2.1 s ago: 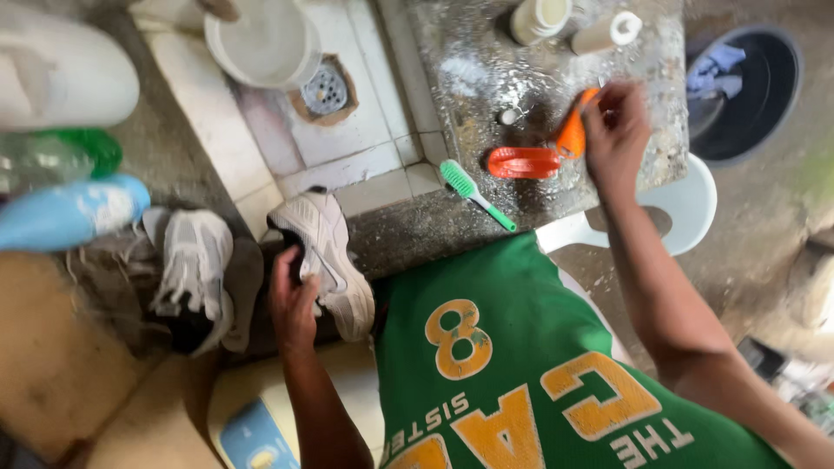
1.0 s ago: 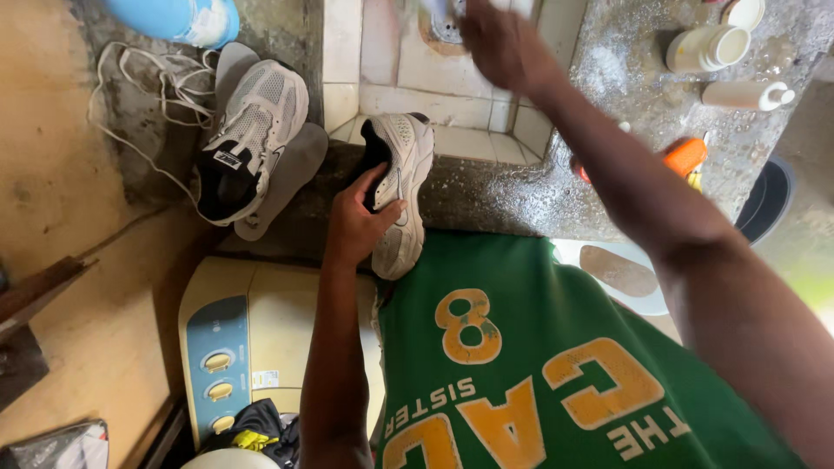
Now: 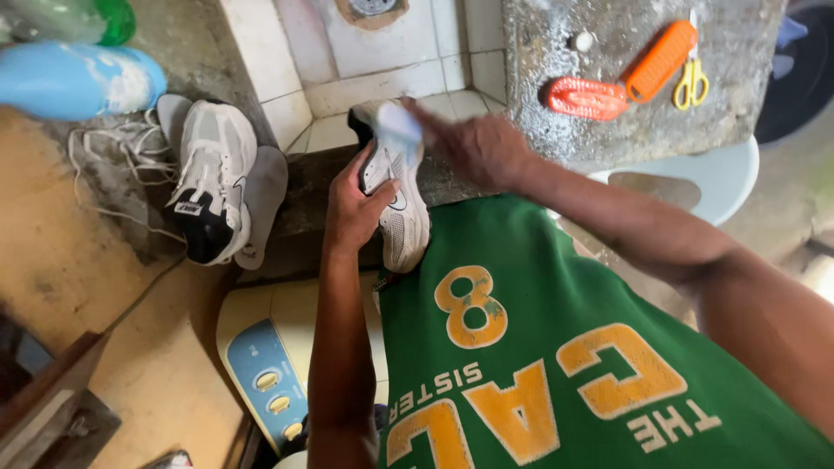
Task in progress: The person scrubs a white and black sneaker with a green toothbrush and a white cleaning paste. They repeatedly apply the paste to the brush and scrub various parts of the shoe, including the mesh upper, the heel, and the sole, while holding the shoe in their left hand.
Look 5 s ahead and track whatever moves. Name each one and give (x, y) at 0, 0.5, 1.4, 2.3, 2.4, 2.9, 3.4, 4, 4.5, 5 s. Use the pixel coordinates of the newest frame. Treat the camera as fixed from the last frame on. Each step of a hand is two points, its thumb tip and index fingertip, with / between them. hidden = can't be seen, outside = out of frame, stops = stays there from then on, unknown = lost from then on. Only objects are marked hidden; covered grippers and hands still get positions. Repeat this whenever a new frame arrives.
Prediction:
white and black sneaker without laces: (395, 186) (397, 193) (405, 195) (400, 166) (398, 180) (403, 182) (403, 179) (404, 186) (390, 192) (382, 173)
green and white brush: (420, 130) (419, 161) (436, 126) (415, 212) (419, 161) (425, 133) (446, 95) (443, 109) (407, 178) (393, 188)
left hand: (397, 184)/(386, 142) (405, 188)/(395, 145) (416, 197)/(393, 141) (347, 160)/(371, 129) (339, 163)/(374, 129) (350, 166)/(388, 132) (427, 198)/(393, 144) (440, 205)/(396, 147) (327, 155)/(372, 141) (310, 151)/(350, 128)
right hand: (427, 154)/(403, 109) (455, 155)/(426, 141) (458, 157)/(415, 123) (454, 204)/(408, 188) (449, 183)/(405, 159) (452, 161)/(407, 128) (458, 133)/(428, 86) (457, 130)/(432, 90) (446, 188)/(400, 150) (427, 197)/(387, 155)

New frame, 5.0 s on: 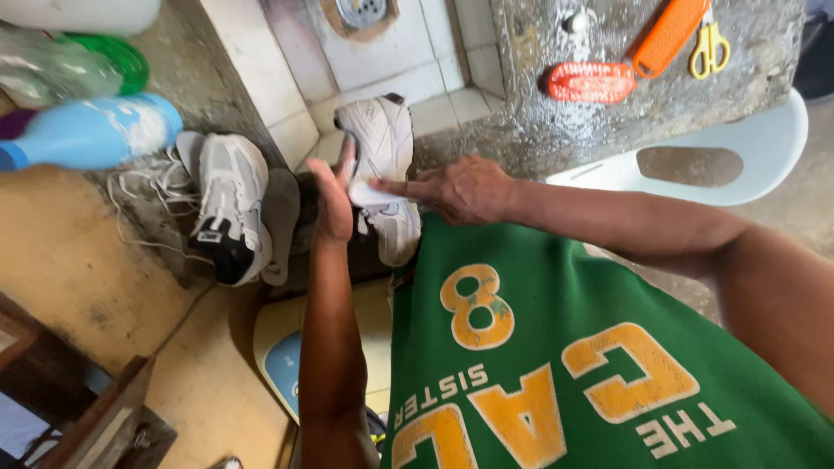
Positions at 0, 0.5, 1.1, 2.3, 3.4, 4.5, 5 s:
white and black sneaker without laces: (384, 179) (379, 181) (373, 186) (372, 179) (375, 189) (358, 184) (363, 182)
green and white brush: (394, 193) (385, 190) (342, 8) (375, 174) (408, 95) (403, 154) (375, 130)
left hand: (309, 168)/(348, 139) (283, 170)/(317, 141) (285, 184)/(343, 153) (275, 158)/(305, 132) (379, 190)/(356, 157) (401, 179)/(377, 161) (395, 171)/(365, 147)
right hand: (428, 198)/(382, 163) (418, 188)/(375, 176) (399, 52)/(359, 10) (426, 175)/(372, 166) (434, 128)/(407, 88) (430, 182)/(404, 134) (410, 183)/(389, 133)

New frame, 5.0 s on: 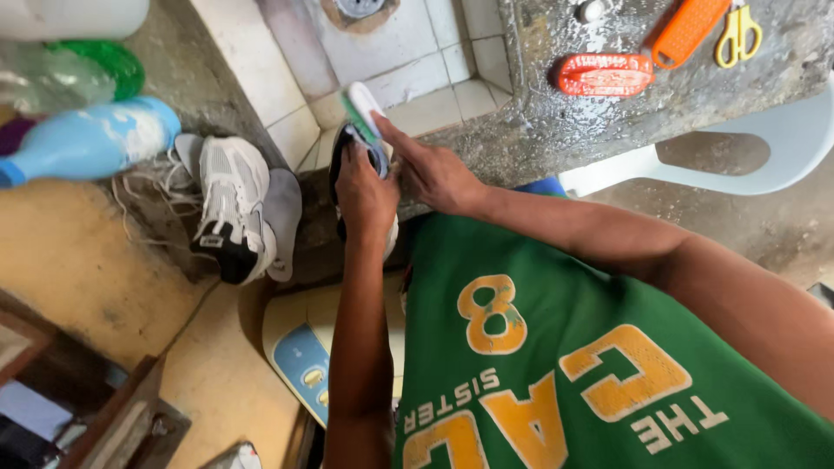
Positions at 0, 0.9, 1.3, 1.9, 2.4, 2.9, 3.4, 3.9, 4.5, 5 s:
white and black sneaker without laces: (362, 176) (359, 156) (358, 154) (377, 150) (371, 156) (365, 180) (374, 162) (385, 174) (389, 138) (394, 132)
green and white brush: (373, 122) (382, 153) (374, 149) (445, 121) (428, 131) (444, 121) (428, 74) (427, 236) (430, 192) (436, 179)
left hand: (395, 164)/(363, 139) (391, 162)/(358, 133) (386, 158)/(356, 130) (410, 167)/(383, 158) (422, 157)/(405, 135) (442, 164)/(421, 160) (443, 188)/(417, 183) (451, 227)/(424, 203) (447, 204)/(414, 177) (452, 201)/(419, 154)
right hand: (410, 177)/(388, 126) (418, 192)/(387, 142) (402, 181)/(377, 128) (464, 147)/(451, 98) (462, 186)/(436, 128) (467, 151)/(440, 102) (462, 111)/(439, 51) (429, 200)/(445, 175) (428, 203)/(456, 149) (439, 174)/(480, 116)

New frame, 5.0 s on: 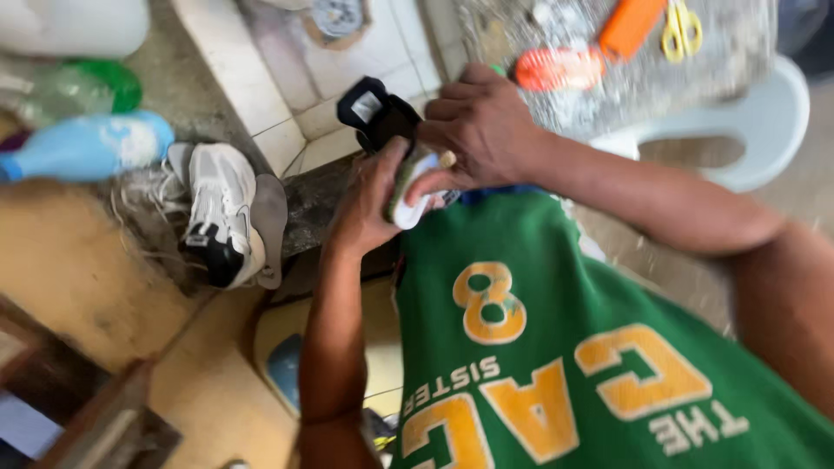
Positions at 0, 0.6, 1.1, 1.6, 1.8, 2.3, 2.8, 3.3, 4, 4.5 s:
white and black sneaker without laces: (391, 137) (403, 141) (398, 147) (386, 132) (382, 136) (411, 134) (428, 98) (440, 77) (469, 77) (487, 103)
green and white brush: (425, 176) (445, 151) (488, 101) (514, 143) (515, 147) (547, 153) stops
small white squeeze bottle: hidden hidden hidden hidden hidden hidden outside outside (701, 20) (593, 97)
left hand: (444, 203)/(414, 158) (446, 200)/(421, 156) (426, 194)/(400, 142) (414, 200)/(381, 135) (422, 200)/(393, 146) (400, 112)/(386, 150) (445, 169)/(412, 97) (472, 141)/(448, 84) (520, 151)/(495, 86) (518, 162)/(489, 101)
right hand: (430, 175)/(471, 122) (450, 154)/(488, 110) (471, 120)/(505, 89) (527, 155)/(531, 144) (533, 155)/(534, 138) (662, 56)/(673, 50) outside outside (598, 59)/(535, 74) (530, 100)/(499, 90)

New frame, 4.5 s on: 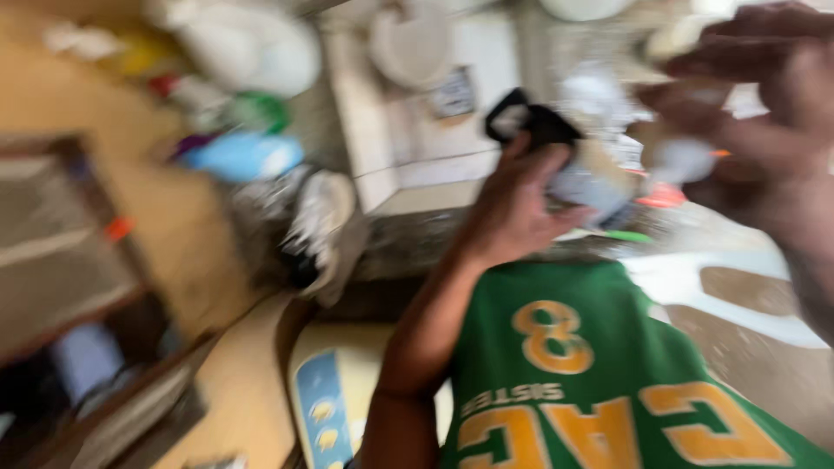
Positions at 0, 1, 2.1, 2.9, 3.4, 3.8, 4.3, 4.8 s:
white and black sneaker without laces: (567, 163) (409, 198) (505, 168) (467, 181) (458, 182) (462, 175) (477, 167) (467, 173)
green and white brush: (610, 234) (610, 234) (610, 234) (579, 222) (455, 41) (516, 105) (510, 174) (504, 182)
small white squeeze bottle: (678, 146) outside (793, 65) (782, 54) stops
left hand: (586, 215)/(568, 162) (491, 242)/(473, 210) (524, 208)/(502, 174) (493, 213)/(469, 181) (495, 217)/(463, 181) (497, 212)/(469, 182) (519, 221)/(501, 179) (516, 218)/(494, 178)
right hand: (612, 157)/(596, 139) outside (750, 89)/(793, 61) (588, 231)/(583, 208) (452, 42)/(445, 29) (521, 106)/(530, 116) (511, 194)/(543, 175) (506, 193)/(530, 175)

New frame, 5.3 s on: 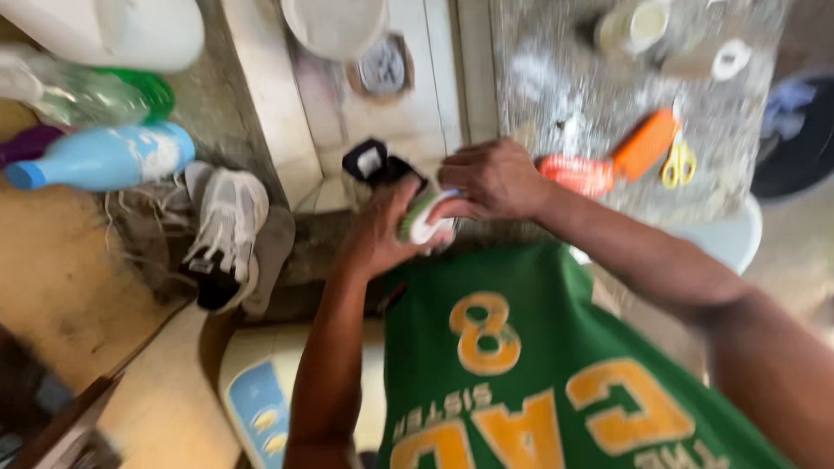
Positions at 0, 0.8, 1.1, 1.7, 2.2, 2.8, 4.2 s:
white and black sneaker without laces: (394, 190) (407, 195) (423, 188) (411, 184) (414, 179) (413, 172) (415, 195)
green and white brush: (434, 206) (470, 163) (478, 155) (474, 178) (459, 199) (455, 208) (538, 121)
left hand: (447, 232)/(421, 183) (449, 232)/(424, 182) (446, 243)/(435, 180) (444, 235)/(433, 181) (448, 230)/(436, 173) (444, 224)/(452, 192) (378, 205)/(414, 197)
right hand: (441, 205)/(461, 177) (457, 182)/(488, 153) (461, 175)/(486, 147) (468, 189)/(499, 161) (451, 211)/(465, 174) (455, 221)/(453, 181) (532, 128)/(541, 148)

